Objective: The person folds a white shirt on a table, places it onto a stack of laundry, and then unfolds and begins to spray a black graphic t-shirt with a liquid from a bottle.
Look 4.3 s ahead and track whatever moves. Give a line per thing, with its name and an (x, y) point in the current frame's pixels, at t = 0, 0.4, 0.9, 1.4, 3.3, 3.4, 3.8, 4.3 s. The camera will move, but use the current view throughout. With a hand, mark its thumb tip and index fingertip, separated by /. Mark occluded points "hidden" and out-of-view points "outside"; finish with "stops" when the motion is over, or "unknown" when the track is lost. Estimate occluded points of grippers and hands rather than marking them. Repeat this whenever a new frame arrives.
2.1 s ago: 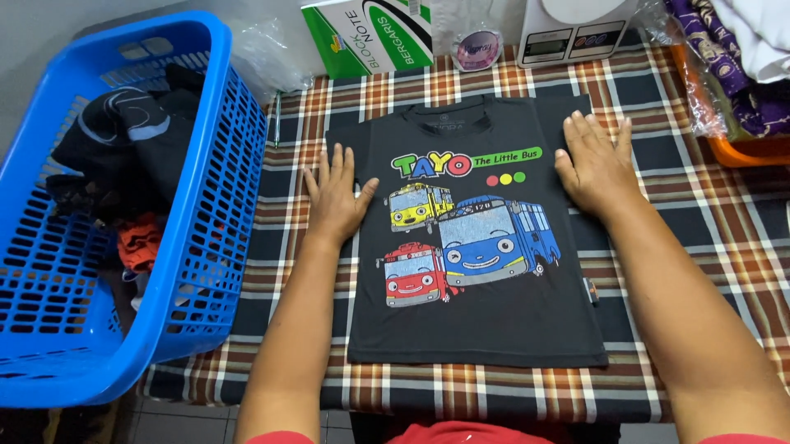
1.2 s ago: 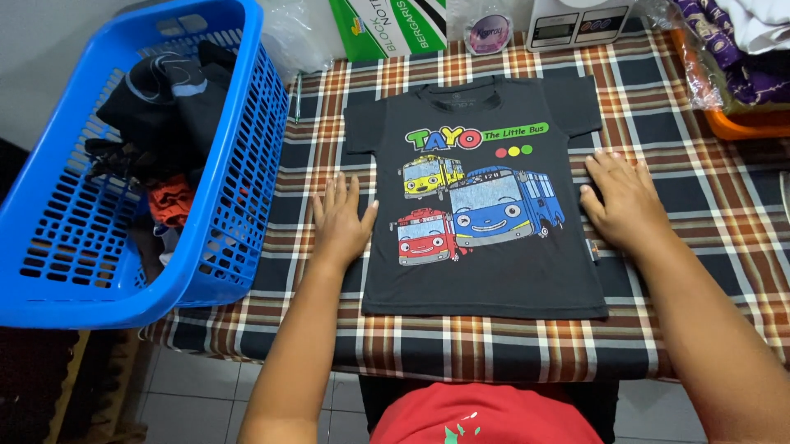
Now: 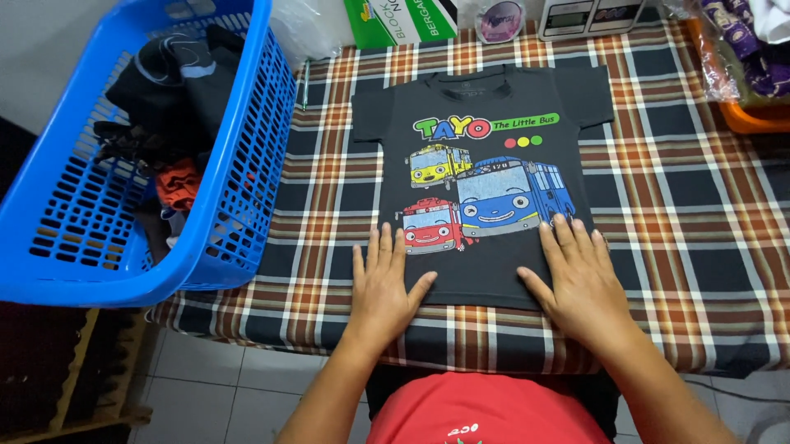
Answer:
clear spray bottle with purple and white trigger: (500, 15) (500, 15) (500, 15) (500, 15) (548, 62) (601, 123) (699, 198) (678, 200)
left hand: (436, 275)/(402, 233) (401, 318)/(377, 277) (362, 329)/(363, 299) (63, 224)/(93, 221) (247, 299)/(248, 303) (341, 266)/(346, 252) (385, 258)/(381, 227) (380, 286)/(362, 256)
right hand: (520, 272)/(543, 227) (594, 325)/(599, 289) (667, 293)/(665, 291) unknown

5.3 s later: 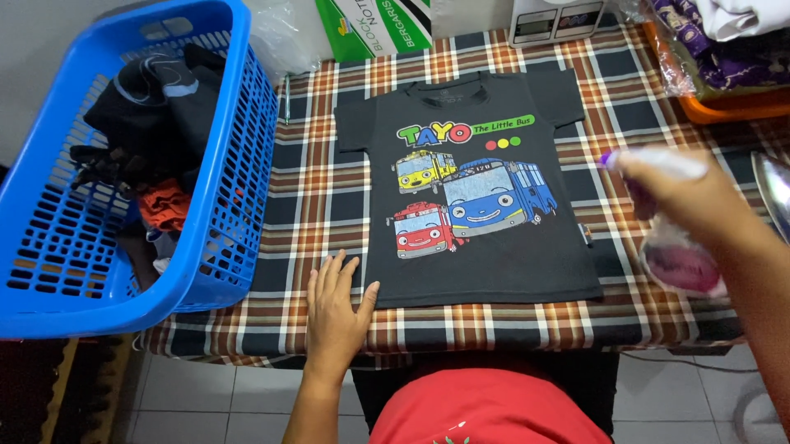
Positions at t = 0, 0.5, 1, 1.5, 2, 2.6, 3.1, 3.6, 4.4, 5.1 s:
clear spray bottle with purple and white trigger: (676, 241) (546, 152) (560, 129) (639, 221) (594, 273) (476, 13) stops
right hand: (614, 159)/(625, 184) (466, 94)/(479, 105) (494, 62)/(508, 74) (566, 159)/(577, 186) (570, 217)/(565, 211) outside (463, 18)/outside (608, 178)/(609, 160) (668, 42)/outside (546, 99)/(541, 98)

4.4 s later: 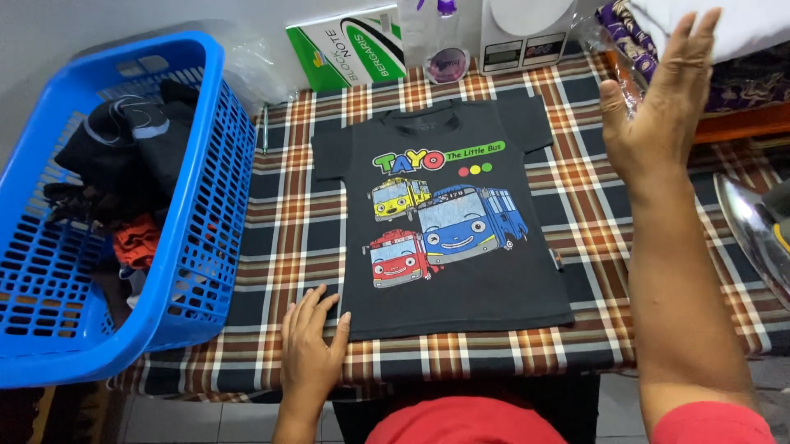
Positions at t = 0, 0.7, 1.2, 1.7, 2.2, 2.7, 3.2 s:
left hand: (346, 319)/(339, 299) (344, 319)/(338, 298) (344, 316)/(336, 295) (361, 170)/(338, 152) (356, 162)/(330, 148) (351, 155)/(323, 145) (352, 158)/(322, 145)
right hand: (611, 82)/(696, 17) (508, 132)/(504, 130) (496, 126)/(504, 105) (535, 179)/(542, 147) (540, 182)/(546, 153) (495, 125)/(504, 96) (438, 23)/(453, 13)

